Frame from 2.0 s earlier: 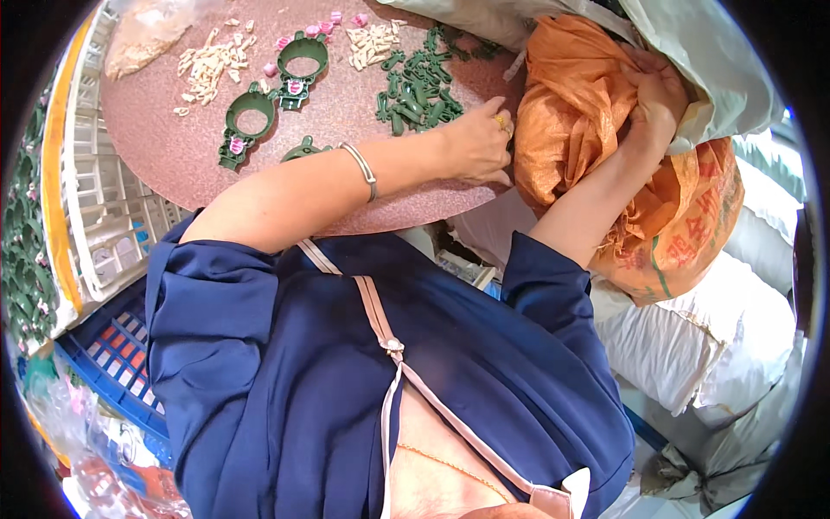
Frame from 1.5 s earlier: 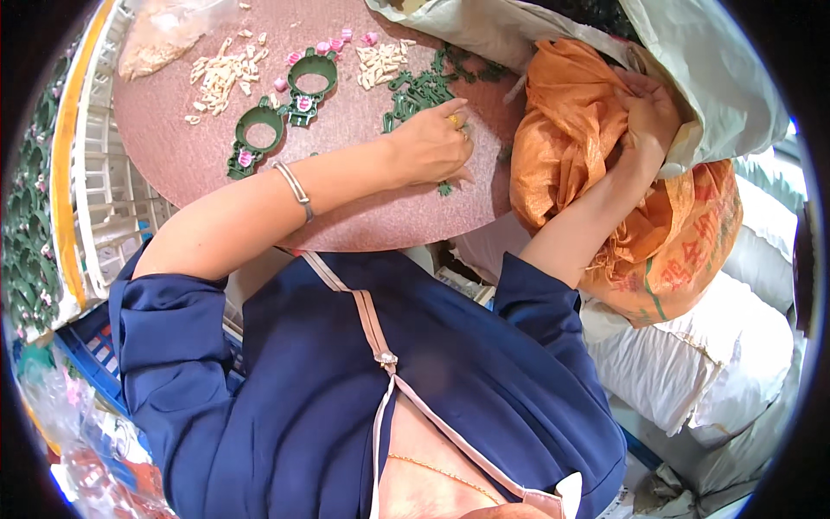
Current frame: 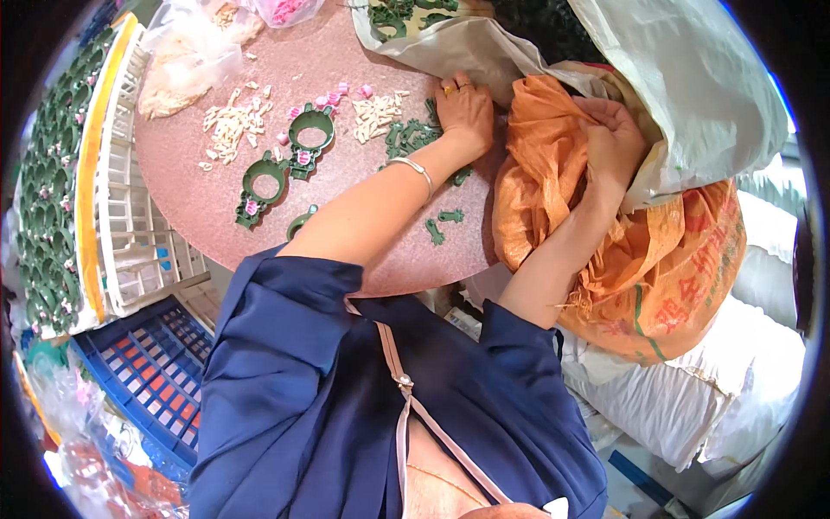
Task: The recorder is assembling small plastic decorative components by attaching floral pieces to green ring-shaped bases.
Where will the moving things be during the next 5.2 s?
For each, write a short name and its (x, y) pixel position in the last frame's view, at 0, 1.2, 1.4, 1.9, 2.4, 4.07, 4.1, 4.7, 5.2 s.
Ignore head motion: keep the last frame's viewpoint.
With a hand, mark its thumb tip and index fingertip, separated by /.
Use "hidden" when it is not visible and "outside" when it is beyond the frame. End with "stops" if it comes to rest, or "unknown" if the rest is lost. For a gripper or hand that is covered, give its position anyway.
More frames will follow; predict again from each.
orange woven sack: (620, 240) (617, 241) (619, 236) (618, 225) (616, 246) (603, 259) stops
large white sack: (622, 78) (622, 78) (630, 57) (627, 49) (627, 72) (549, 70) stops
pile of small green plastic pieces: (421, 140) (428, 170) (406, 161) stops
left hand: (478, 104)/(471, 94) (457, 127)/(448, 115) (426, 68)/(417, 58) (508, 5)/(513, 5) (465, 33)/outside (352, 249)/(356, 229) (349, 251)/(352, 233) (346, 258)/(333, 231) (338, 248)/(327, 219)
right hand: (589, 123)/(582, 99) (569, 119)/(562, 96) (572, 124)/(562, 97) (564, 116)/(561, 96) (554, 117)/(539, 91) (457, 186)/(461, 158) (478, 179)/(481, 152) (421, 179)/(444, 147) (474, 274)/(476, 259)

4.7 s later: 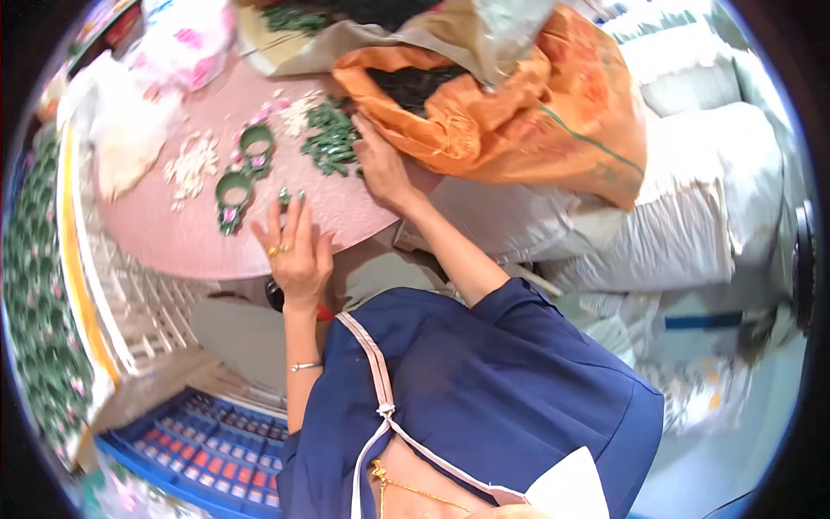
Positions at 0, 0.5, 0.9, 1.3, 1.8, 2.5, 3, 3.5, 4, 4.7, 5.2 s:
orange woven sack: (512, 110) (512, 110) (536, 127) (525, 108) (518, 120) (489, 123) (442, 142) stops
green ring base with pink flower: (288, 204) (288, 204) (288, 204) (288, 204) (288, 204) (288, 204) (288, 204) (288, 204) (288, 204) (292, 221) (296, 221)
left hand: (327, 228)/(307, 204) (317, 223)/(299, 199) (407, 165)/(412, 116) (440, 154)/(437, 120) (423, 190)/(421, 175) (545, 329)/(627, 390) (591, 288)/(631, 227) (556, 226)/(562, 167) (528, 285)/(518, 221) (313, 239)/(269, 225) (316, 237)/(276, 231)
right hand: (356, 141)/(362, 116) (436, 193)/(432, 186) (556, 188)/(525, 151) (575, 143)/(545, 119) (474, 219)/(465, 218) (434, 132)/(419, 131) (396, 147)/(397, 125) (372, 160)/(368, 142) (370, 168)/(365, 153) (347, 173)/(350, 161) (350, 187)/(342, 175)

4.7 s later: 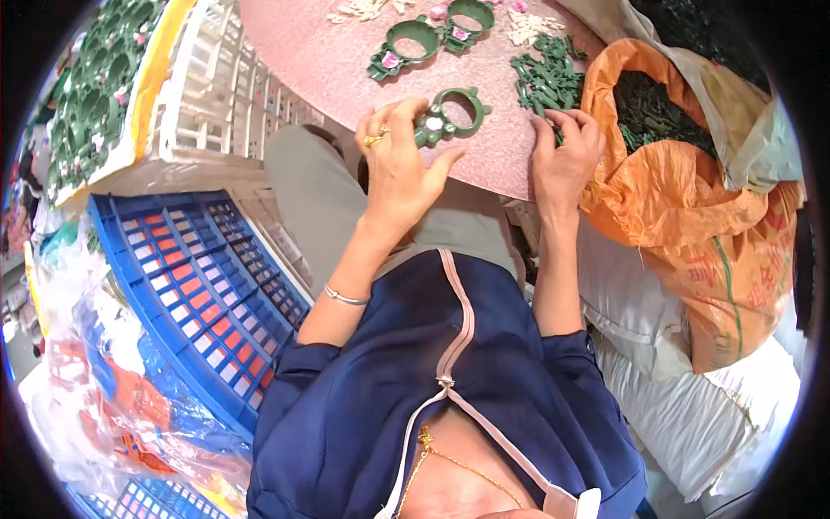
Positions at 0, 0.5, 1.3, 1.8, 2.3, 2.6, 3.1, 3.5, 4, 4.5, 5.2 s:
green ring base with pink flower: (451, 117) (455, 121) (462, 124) (462, 122) (464, 122) (462, 125) (464, 123) (462, 124) (464, 125) (450, 118) (96, 135)
small green plastic stem piece: hidden (534, 119) (493, 147) (486, 138) (485, 138) (478, 133) (481, 128) (479, 130) (484, 130) (470, 119) hidden
small green plastic stem piece: hidden hidden hidden hidden hidden hidden (516, 64) (465, 107) (470, 110) (447, 98) hidden
left hand: (456, 151)/(423, 103) (461, 151)/(426, 114) (462, 150)/(433, 120) (465, 153)/(437, 118) (468, 151)/(442, 118) (461, 151)/(435, 120) (462, 148)/(438, 118) (464, 147)/(435, 117) (469, 148)/(439, 115) (453, 135)/(421, 107) (84, 170)/(100, 159)
right hand: (536, 119)/(548, 111) (533, 135)/(534, 117) (495, 151)/(510, 132) (490, 134)/(495, 123) (485, 132)/(493, 123) (515, 109)/(521, 79) (515, 83)/(515, 67) (475, 104)/(465, 90) (473, 103)/(482, 104) (519, 56)/(531, 26) (522, 139)/(521, 128)

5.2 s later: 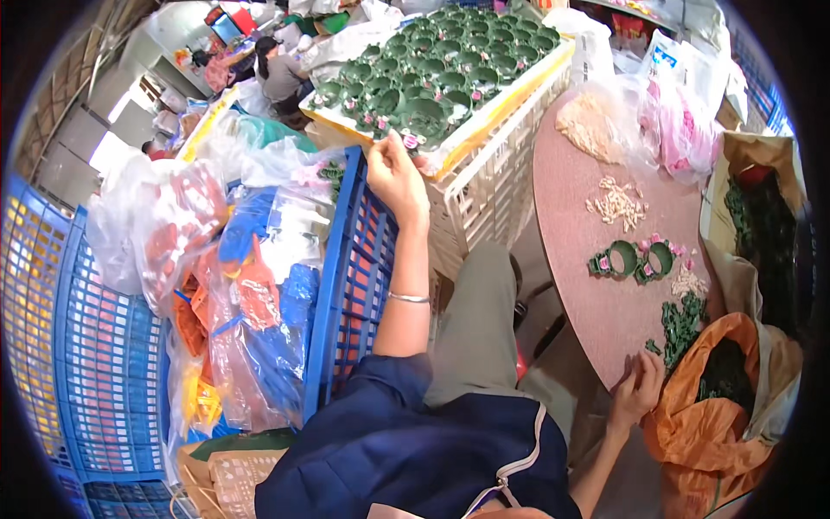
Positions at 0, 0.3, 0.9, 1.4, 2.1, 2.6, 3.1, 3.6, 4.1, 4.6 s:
green ring base with pink flower: (418, 125) (375, 80) hidden hidden hidden hidden hidden hidden hidden hidden
green ring base with pink flower: (615, 261) (615, 261) (615, 261) (615, 261) (621, 314) (624, 317) (628, 321) (633, 330) (636, 346) (634, 341)
small cream plastic pin: hidden hidden hidden hidden hidden hidden (642, 349) (623, 344) stops
left hand: (391, 133)/(401, 139) (359, 87)/(366, 97) (317, 98)/(320, 114) (601, 275)/(595, 230) (606, 349)/(610, 295) (609, 339)/(608, 293) (610, 340)/(608, 301) (611, 351)/(618, 321) (607, 363)/(614, 342) (608, 361)/(611, 336)
right hand: (637, 362)/(642, 354) (635, 360)/(639, 353) (635, 364)/(639, 357) (634, 361)/(642, 352) (672, 304)/(678, 300) (672, 294)/(679, 302) (639, 350)/(648, 348) (620, 358)/(625, 357) (618, 357)/(624, 367) (619, 349)/(647, 353)

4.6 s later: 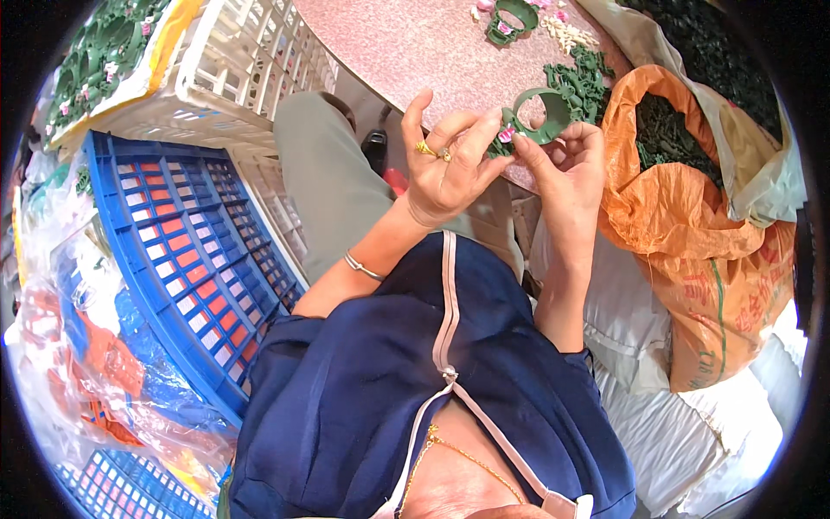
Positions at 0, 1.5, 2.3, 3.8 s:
green ring base with pink flower: (533, 119) (504, 92) (508, 110) (491, 120)
left hand: (507, 155)/(496, 124) (486, 125)/(464, 83) (494, 140)/(480, 103) (486, 147)/(468, 104)
right hand: (515, 136)/(557, 129) (511, 108)/(508, 98) (525, 113)/(531, 95) (563, 120)/(565, 100)

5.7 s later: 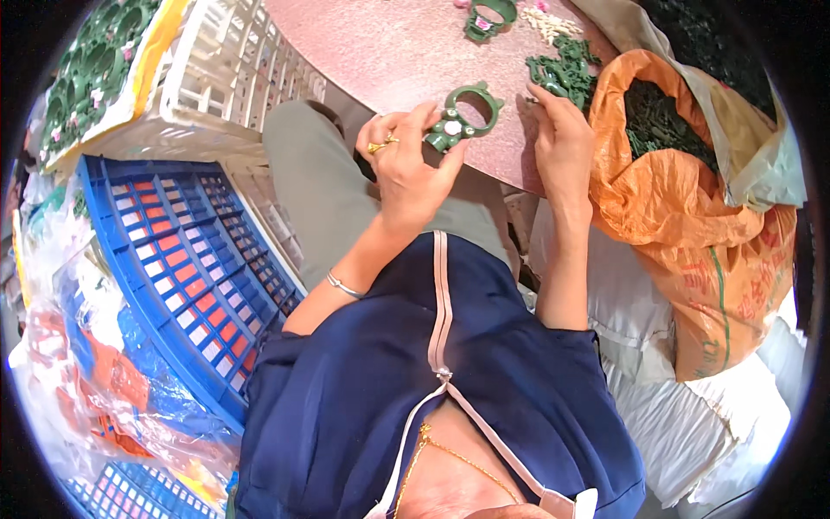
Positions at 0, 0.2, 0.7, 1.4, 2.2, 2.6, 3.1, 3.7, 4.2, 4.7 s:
green ring base with pink flower: (466, 115) (460, 115) (464, 116) (468, 117) (463, 114) (463, 114) (464, 116) (469, 121) (475, 118) (243, 36)
small green plastic stem piece: (532, 100) (514, 125) (478, 132) (481, 134) (481, 124) (484, 124) (484, 129) (489, 127) (487, 137) hidden
small green plastic stem piece: hidden hidden hidden hidden (547, 100) (510, 72) (472, 103) (470, 102) (482, 99) hidden
left hand: (457, 142)/(433, 105) (458, 142)/(432, 105) (460, 146)/(437, 108) (464, 145)/(440, 105) (461, 140)/(433, 102) (462, 142)/(436, 105) (465, 145)/(439, 105) (468, 145)/(443, 104) (459, 143)/(448, 107) (229, 77)/(253, 66)
right hand: (533, 110)/(529, 95) (515, 125)/(525, 114) (487, 124)/(498, 119) (485, 125)/(506, 127) (545, 100)/(550, 97) (507, 82)/(506, 70) (466, 115)/(467, 98) (455, 98)/(472, 89) (514, 95)/(500, 70) (536, 113)/(533, 111)

